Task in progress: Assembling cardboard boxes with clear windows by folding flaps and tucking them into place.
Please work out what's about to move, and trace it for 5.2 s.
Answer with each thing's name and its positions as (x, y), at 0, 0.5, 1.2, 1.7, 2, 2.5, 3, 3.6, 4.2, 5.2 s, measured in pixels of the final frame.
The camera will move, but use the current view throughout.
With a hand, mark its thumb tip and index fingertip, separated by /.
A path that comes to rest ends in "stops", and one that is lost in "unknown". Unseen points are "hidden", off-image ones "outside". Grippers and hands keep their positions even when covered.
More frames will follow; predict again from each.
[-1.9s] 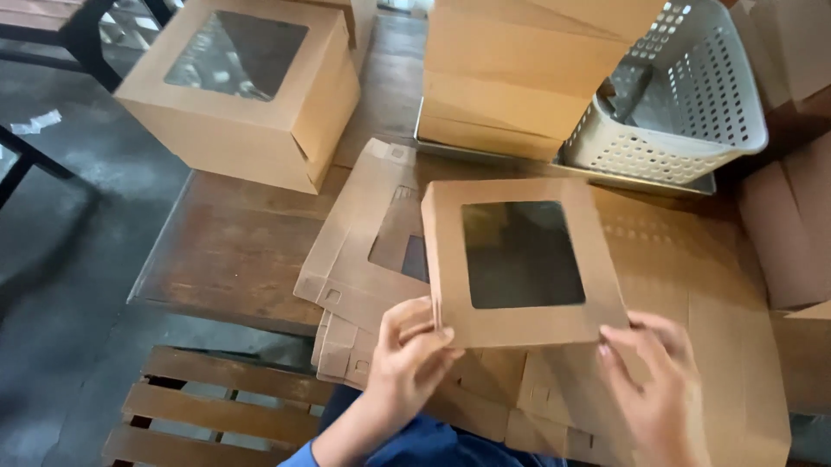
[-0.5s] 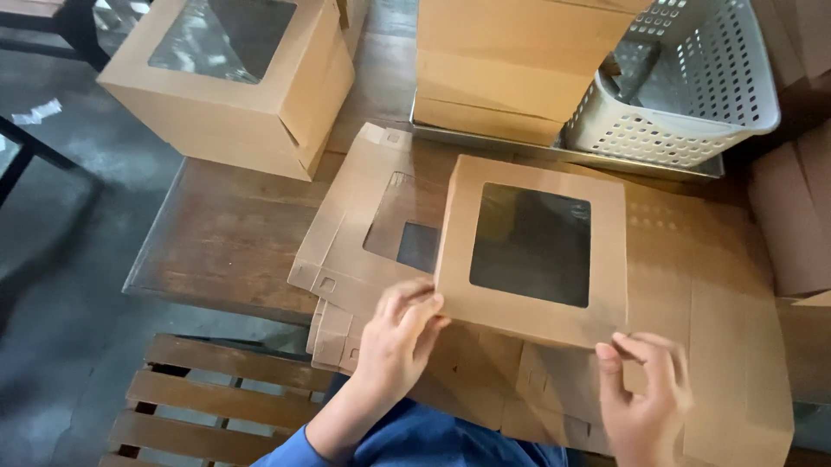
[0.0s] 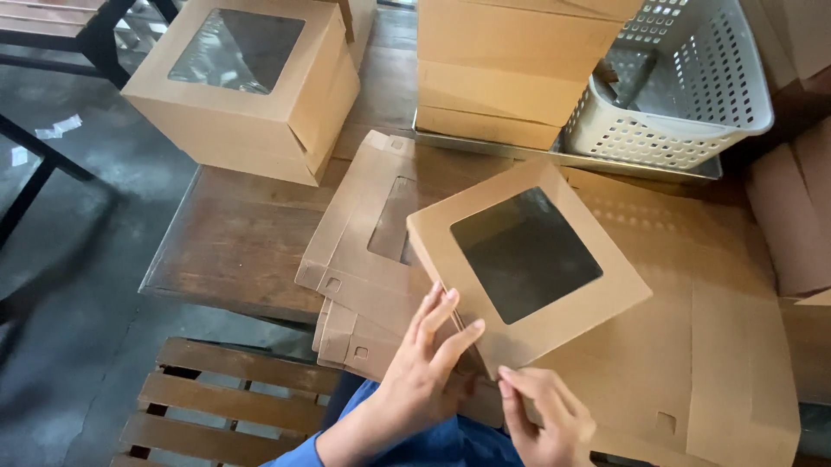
brown cardboard box with clear window: (525, 263) (540, 267) (540, 250) (497, 258) (509, 269) (509, 262) (502, 266) (494, 259) stops
left hand: (472, 367)/(478, 327) (479, 361)/(477, 329) (470, 340)/(467, 315) (447, 339)/(445, 292) (486, 375)/(481, 330) (489, 363)/(475, 325) (425, 328)/(436, 301) (421, 326)/(432, 300) (425, 323)/(431, 298) (423, 321)/(402, 256)
right hand: (508, 382)/(501, 373) (476, 369)/(478, 366) (636, 328)/(638, 320) (530, 377)/(526, 373) (497, 383)/(481, 373) (623, 305)/(617, 296) (600, 364)/(598, 348) (593, 337)/(594, 304) (575, 331)/(616, 284) (564, 301)/(587, 246)

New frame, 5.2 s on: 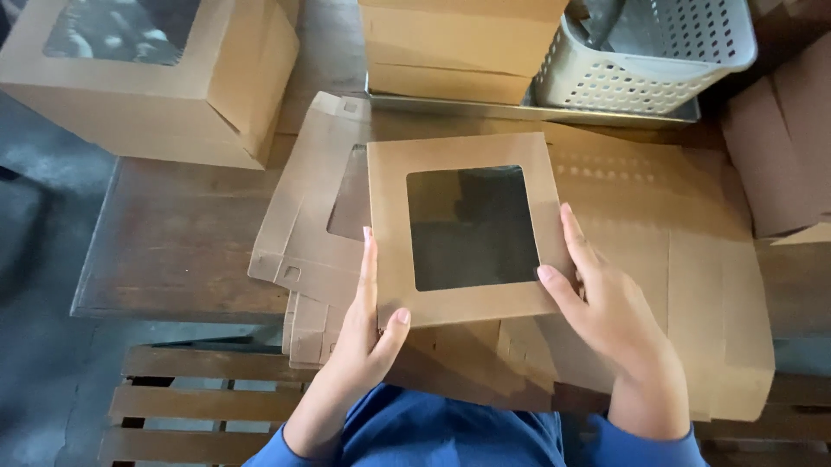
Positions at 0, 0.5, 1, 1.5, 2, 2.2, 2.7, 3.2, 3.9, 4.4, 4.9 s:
brown cardboard box with clear window: (470, 232) (485, 248) (487, 246) (488, 247) (485, 247) (487, 249) (482, 246) (483, 239) (511, 219) (502, 214) (490, 221)
left hand: (400, 308)/(369, 241) (403, 314)/(384, 243) (404, 314)/(385, 242) (408, 314)/(388, 238) (406, 313)/(393, 247) (406, 313)/(395, 248) (374, 375)/(381, 256) (322, 365)/(392, 260) (450, 323)/(454, 308) (443, 318)/(447, 279) (500, 338)/(467, 302)
right hand: (547, 269)/(566, 206) (544, 285)/(587, 211) (548, 197)/(585, 151) (552, 193)/(578, 155) (530, 333)/(565, 256) (500, 394)/(554, 306) (394, 365)/(390, 312) (385, 332)/(411, 332) (618, 295)/(616, 288) (624, 259)/(618, 253) (480, 356)/(507, 322)

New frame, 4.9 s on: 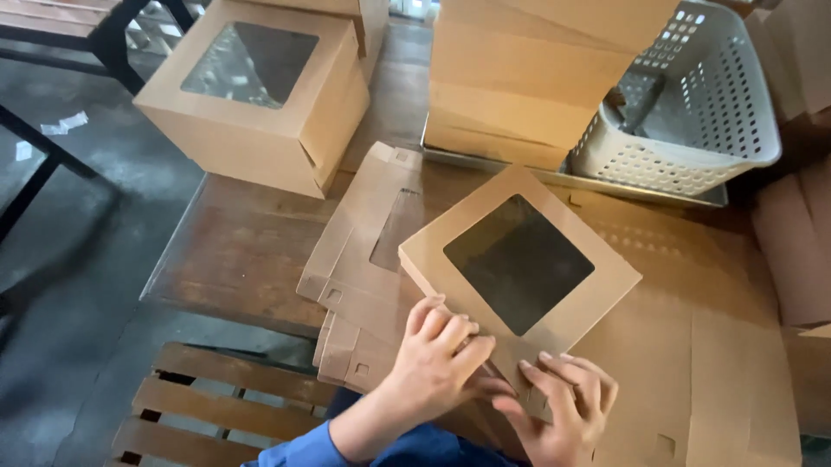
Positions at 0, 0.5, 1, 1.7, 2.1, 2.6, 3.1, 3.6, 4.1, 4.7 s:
brown cardboard box with clear window: (518, 271) (519, 272) (503, 281) (502, 275) (500, 278) (522, 267) (518, 270) (519, 279) (535, 269) (518, 282)
left hand: (517, 382)/(489, 343) (443, 316)/(422, 293) (462, 388)/(454, 360) (460, 373)/(443, 307) (495, 381)/(484, 337) (435, 347)/(453, 345) (454, 352)/(456, 311) (462, 331)/(471, 316) (435, 345)/(457, 334) (511, 385)/(521, 394)
right hand: (494, 398)/(524, 370) (565, 385)/(570, 381) (612, 349)/(614, 340) (528, 357)/(524, 347) (499, 396)/(494, 389) (620, 347)/(620, 339) (539, 350)/(530, 340) (514, 388)/(519, 393) (631, 349)/(629, 347) (577, 361)/(574, 341)

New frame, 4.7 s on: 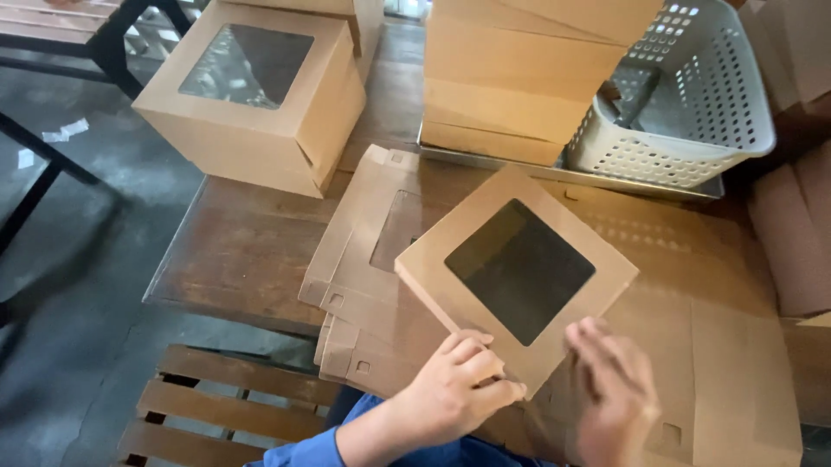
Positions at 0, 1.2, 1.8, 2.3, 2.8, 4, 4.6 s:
brown cardboard box with clear window: (518, 278) (516, 249) (511, 258) (511, 266) (514, 277) (500, 270) (497, 270)
left hand: (512, 379)/(523, 389) (460, 320)/(455, 266) (479, 443)/(468, 315) (439, 310)/(426, 264) (453, 393)/(498, 375) (411, 307)/(405, 274) (436, 363)/(428, 359)
right hand: (578, 355)/(574, 336) (612, 332)/(605, 330) (468, 371)/(471, 361) (544, 379)/(553, 394) (640, 323)/(637, 313) (538, 374)/(538, 379) (606, 327)/(606, 318)

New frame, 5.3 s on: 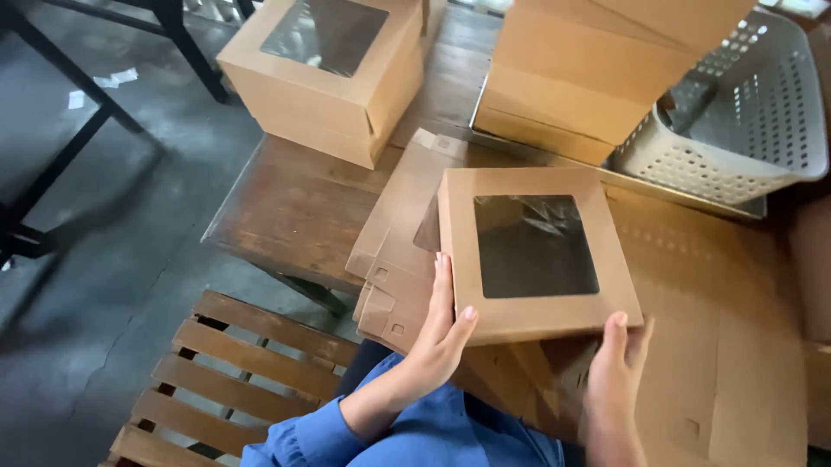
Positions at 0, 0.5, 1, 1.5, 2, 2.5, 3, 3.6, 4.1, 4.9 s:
brown cardboard box with clear window: (534, 254) (487, 281) (468, 281) (525, 254) (533, 250) stops
left hand: (472, 309)/(443, 259) (420, 353)/(393, 270) (393, 334)/(375, 273) (464, 316)/(467, 258) (484, 335)/(461, 240) (459, 307)/(443, 234) (474, 324)/(451, 250) (462, 308)/(438, 242) (462, 287)/(481, 244) (478, 210)/(471, 165)
right hand: (622, 317)/(643, 301) (573, 343)/(578, 315) (555, 324)/(563, 281) (609, 304)/(618, 266) (505, 319)/(537, 260) (442, 336)/(420, 315) (435, 338)/(438, 269) (432, 314)/(441, 255) (571, 323)/(595, 272) (575, 292)/(605, 236)

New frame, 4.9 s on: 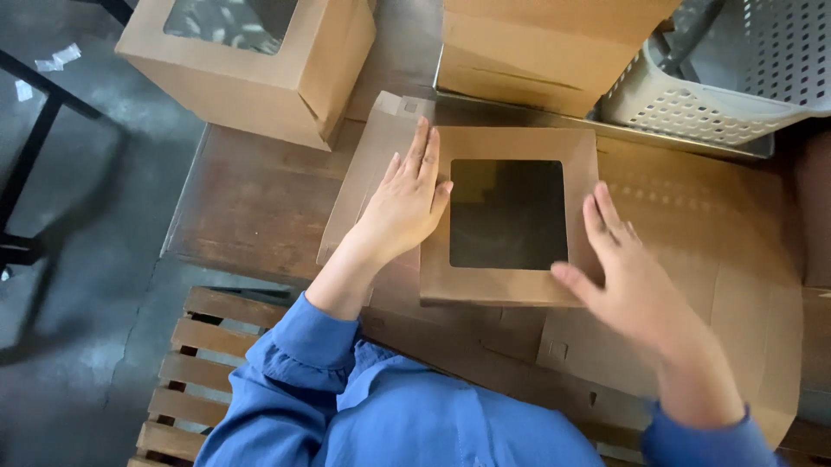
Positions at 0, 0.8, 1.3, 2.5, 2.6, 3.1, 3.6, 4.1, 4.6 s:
brown cardboard box with clear window: (508, 218) (511, 215) (498, 214) (496, 237) (498, 239) (508, 231) (529, 228) (531, 218) (531, 209)
left hand: (448, 183)/(435, 131) (428, 279)/(447, 228) (420, 254)/(406, 197) (411, 267)/(422, 215) (412, 263)/(423, 214) (494, 330)/(463, 252) (469, 311)/(468, 249) (471, 309)/(466, 237) (434, 261)/(461, 219)
right hand: (555, 266)/(588, 198) (576, 159)/(587, 133) (589, 230)/(600, 217) (585, 226)/(599, 172) (594, 222)/(606, 184) (614, 247)/(630, 238) (600, 299)/(634, 267) (494, 323)/(542, 269) (439, 312)/(429, 267)

